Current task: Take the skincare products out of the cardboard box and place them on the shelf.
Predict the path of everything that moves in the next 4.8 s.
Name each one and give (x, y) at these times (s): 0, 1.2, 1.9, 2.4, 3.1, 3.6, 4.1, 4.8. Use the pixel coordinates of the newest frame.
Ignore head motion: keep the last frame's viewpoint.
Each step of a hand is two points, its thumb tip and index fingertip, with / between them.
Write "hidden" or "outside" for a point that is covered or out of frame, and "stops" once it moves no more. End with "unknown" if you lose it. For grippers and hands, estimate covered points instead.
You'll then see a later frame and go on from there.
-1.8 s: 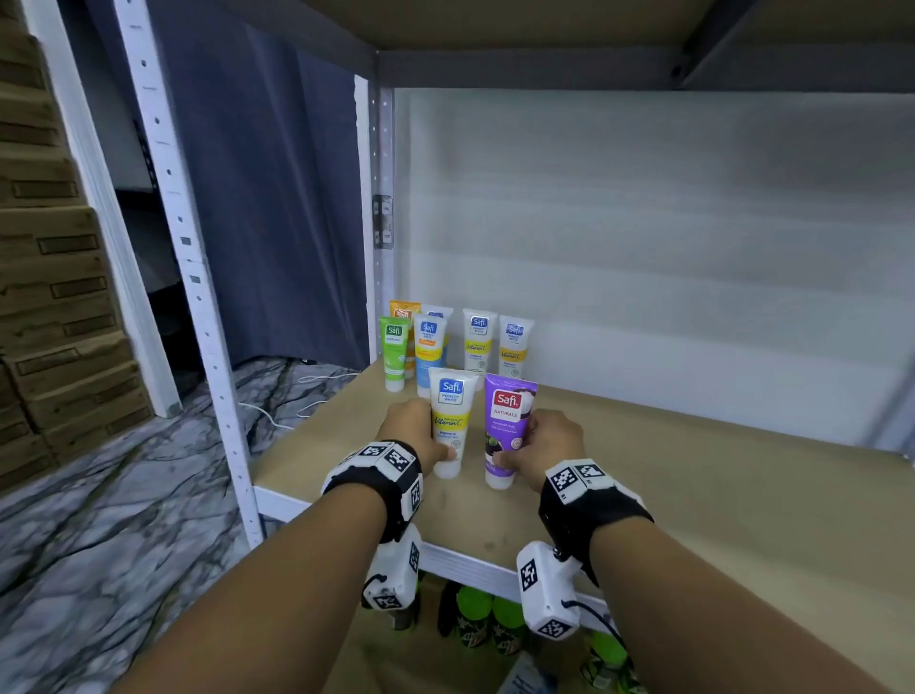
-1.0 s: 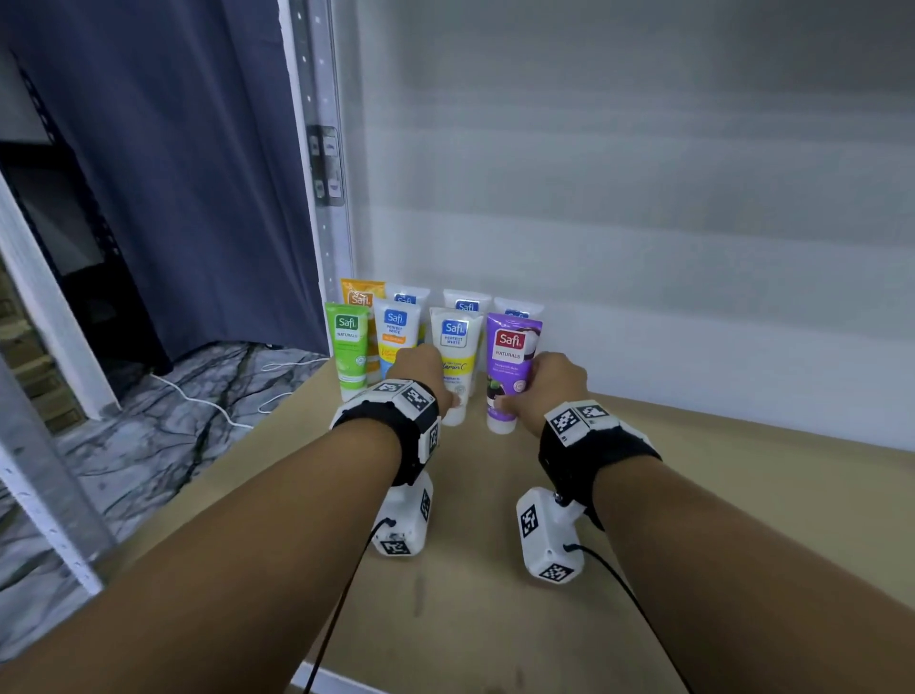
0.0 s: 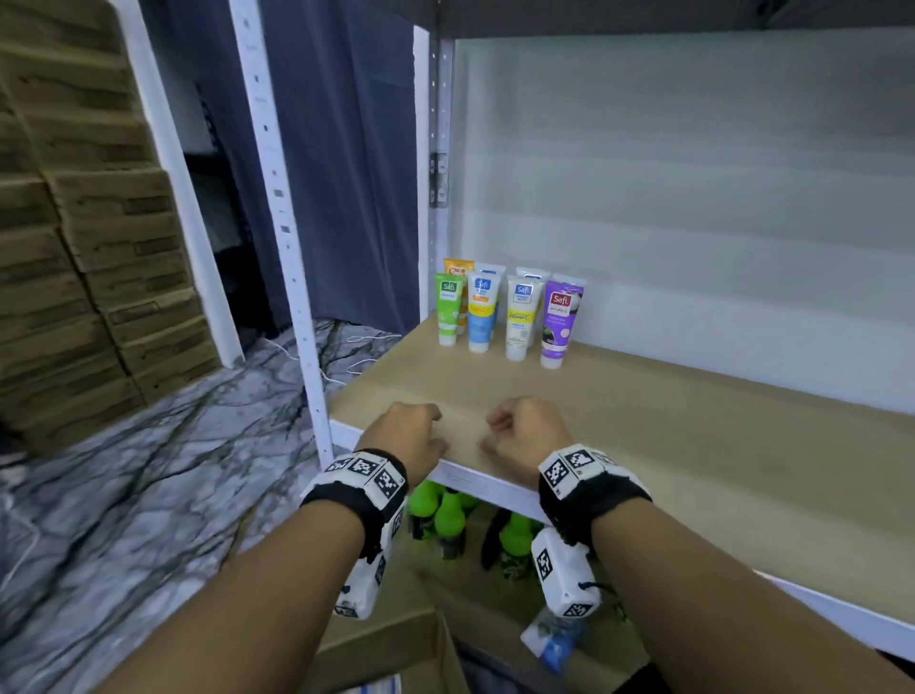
white, yellow and light-blue tube: hidden hidden hidden outside (377, 497) (516, 417) (571, 420) (579, 392)
white tube with orange-yellow band: hidden outside outside (387, 682) (443, 492) (580, 426) (634, 432) (638, 403)
left hand: (443, 438)/(439, 415) outside outside (324, 683)/(295, 634) (382, 449)/(391, 440) (510, 380)/(513, 365) (560, 388)/(566, 378) (574, 416)/(565, 388)
right hand: (480, 444)/(487, 431) outside outside (388, 681)/(390, 666) (443, 479)/(452, 465) (577, 412)/(595, 398) (638, 422)/(648, 404) (628, 434)/(643, 413)

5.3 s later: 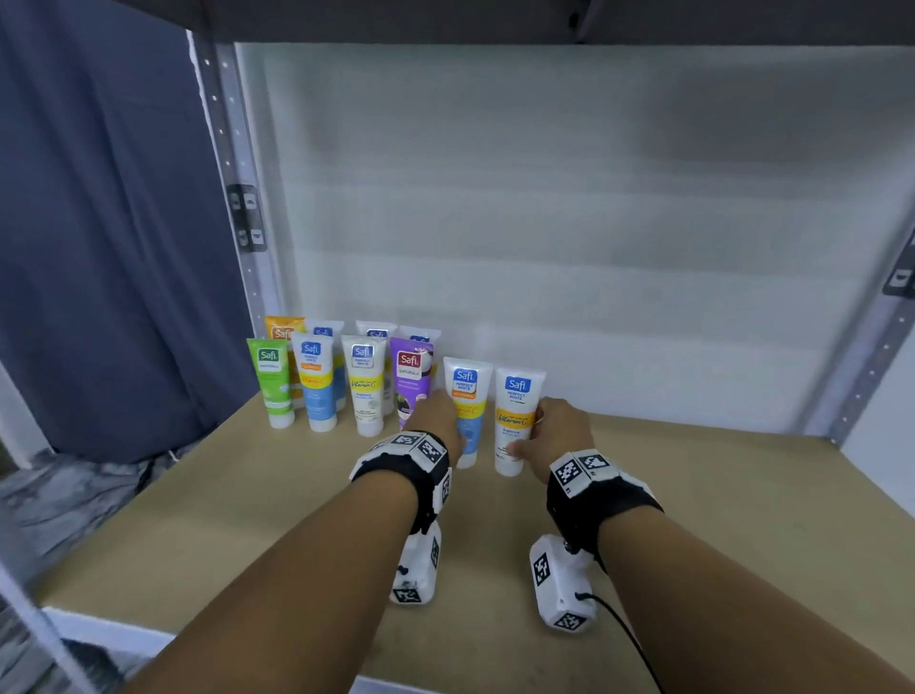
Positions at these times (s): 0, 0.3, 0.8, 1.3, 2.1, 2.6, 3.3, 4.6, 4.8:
white, yellow and light-blue tube: (467, 408) (478, 378) (475, 373) stops
white tube with orange-yellow band: (515, 419) (520, 394) (519, 384) stops
white tube with yellow band: outside outside outside outside outside outside outside (239, 595) (326, 545)
green tube: outside outside outside outside outside outside outside outside (338, 684)
left hand: (462, 433)/(450, 407) (470, 404)/(453, 382) (469, 405)/(457, 394) (412, 481)/(396, 459) outside outside outside (210, 653)/(225, 607) (319, 577)/(320, 551)
right hand: (504, 448)/(522, 425) (513, 419)/(531, 398) (514, 415)/(536, 400) (444, 497)/(457, 471) outside outside outside outside (356, 661)/(379, 623)

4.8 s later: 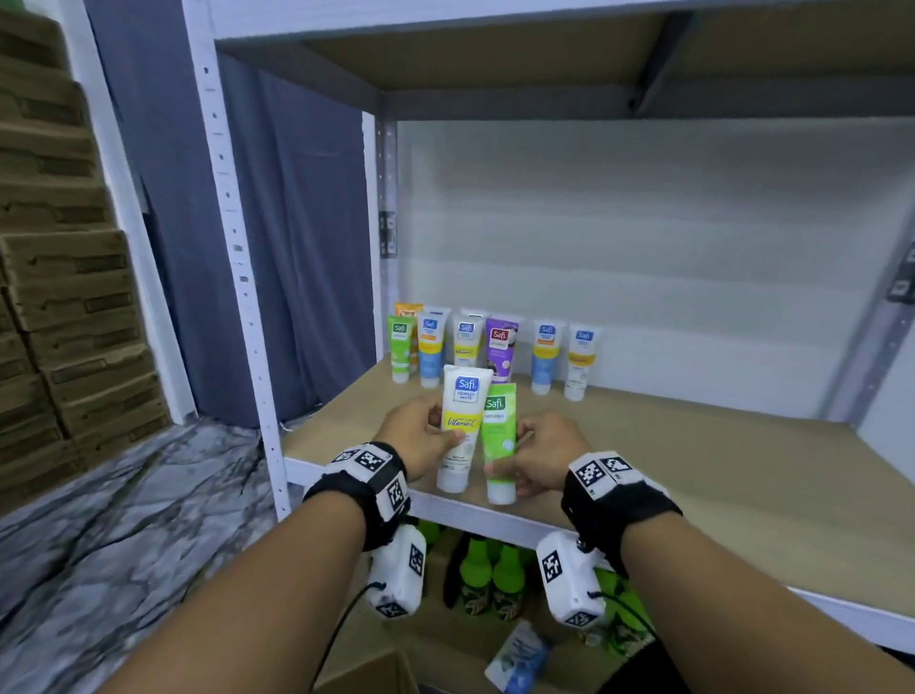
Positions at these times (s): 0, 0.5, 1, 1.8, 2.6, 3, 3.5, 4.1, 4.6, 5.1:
white tube with yellow band: (460, 426) (528, 403) (536, 374) (538, 366) stops
green tube: (499, 441) (563, 408) (576, 381) (575, 372) stops
blue tube: outside outside outside outside outside outside outside outside outside (280, 624)
blue tube: outside outside outside outside outside outside outside outside outside (350, 619)
left hand: (463, 433)/(466, 416) (527, 406)/(524, 389) (535, 378)/(531, 360) (531, 377)/(521, 375) (353, 542)/(347, 545) outside outside outside outside (297, 634)/(285, 623)
right hand: (486, 475)/(499, 457) (551, 433)/(562, 419) (566, 402)/(576, 389) (566, 400)/(587, 391) (399, 534)/(399, 527) outside outside outside outside (340, 661)/(365, 615)

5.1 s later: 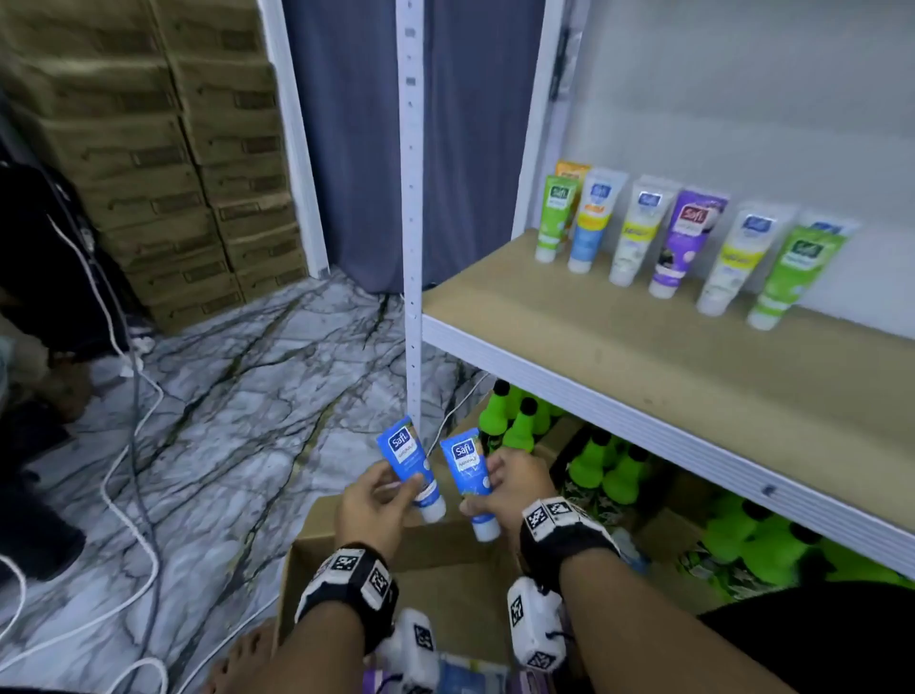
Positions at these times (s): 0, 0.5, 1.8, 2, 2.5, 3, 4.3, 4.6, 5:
blue tube: (410, 467) (560, 334) (886, 303) (890, 289) (892, 277) (896, 268) stops
blue tube: (472, 481) (608, 364) outside outside outside outside stops
blue tube: (355, 614) (355, 614) (355, 614) (355, 614) (355, 614) (355, 614) (355, 614) (352, 596) (356, 599)
left hand: (422, 479)/(412, 466) (557, 352)/(549, 326) (860, 311)/(850, 293) (860, 302)/(850, 287) (864, 296)/(847, 284) (858, 303)/(837, 306) (368, 618)/(362, 602) (358, 618)/(349, 621) (376, 630)/(343, 611)
right hand: (460, 514)/(486, 481) (584, 400)/(626, 368) (909, 348)/outside (906, 334)/outside (905, 320)/outside (895, 331)/outside (460, 651)/(460, 626) (445, 653)/(439, 644) (433, 658)/(427, 639)

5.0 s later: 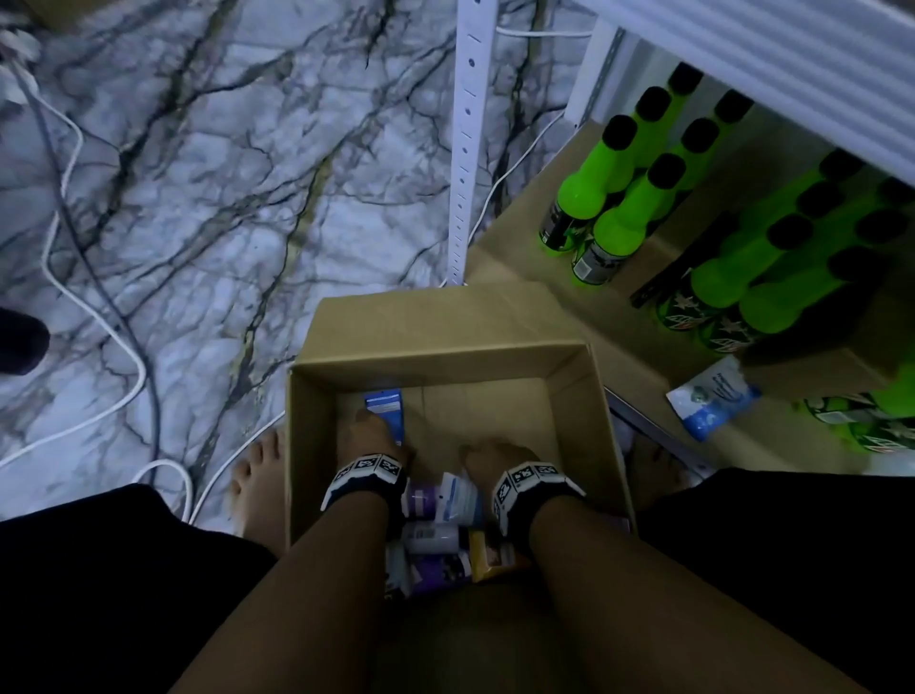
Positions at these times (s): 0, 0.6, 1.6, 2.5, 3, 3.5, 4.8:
blue tube: (386, 416) (424, 406) hidden outside outside outside outside
white, yellow and light-blue tube: (460, 501) (519, 446) hidden hidden outside outside hidden
left hand: (411, 449)/(371, 426) (448, 447)/(422, 422) unknown
right hand: (481, 490)/(472, 465) (497, 450)/(512, 415) unknown

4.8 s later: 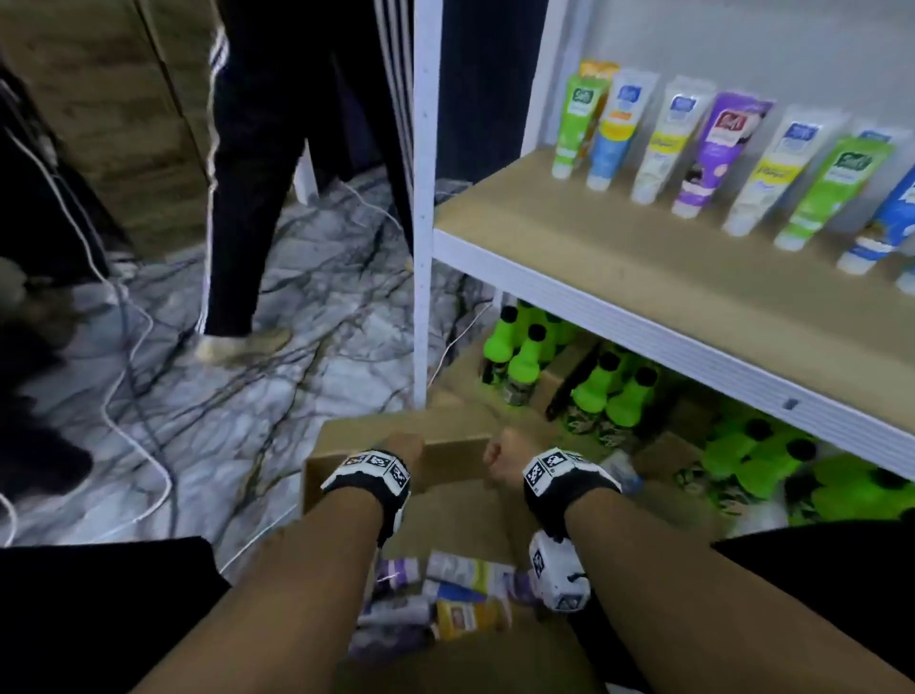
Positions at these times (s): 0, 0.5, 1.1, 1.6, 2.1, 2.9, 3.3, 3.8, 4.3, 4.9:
light purple tube: (396, 574) (400, 555) (404, 536) (394, 497) (436, 430) (803, 230) outside outside outside outside
white tube with yellow band: (470, 574) (470, 574) (439, 545) (462, 484) (507, 425) (867, 269) outside outside outside outside
left hand: (415, 482)/(412, 464) (393, 562)/(392, 561) (407, 547)/(399, 526) (402, 488)/(375, 489) (432, 451)/(428, 434) (755, 269)/(753, 242) outside outside outside outside
right hand: (484, 488)/(490, 475) (459, 551)/(459, 538) (453, 542)/(454, 534) (465, 486)/(484, 485) (509, 462)/(530, 448) (834, 327)/(840, 278) outside outside outside outside

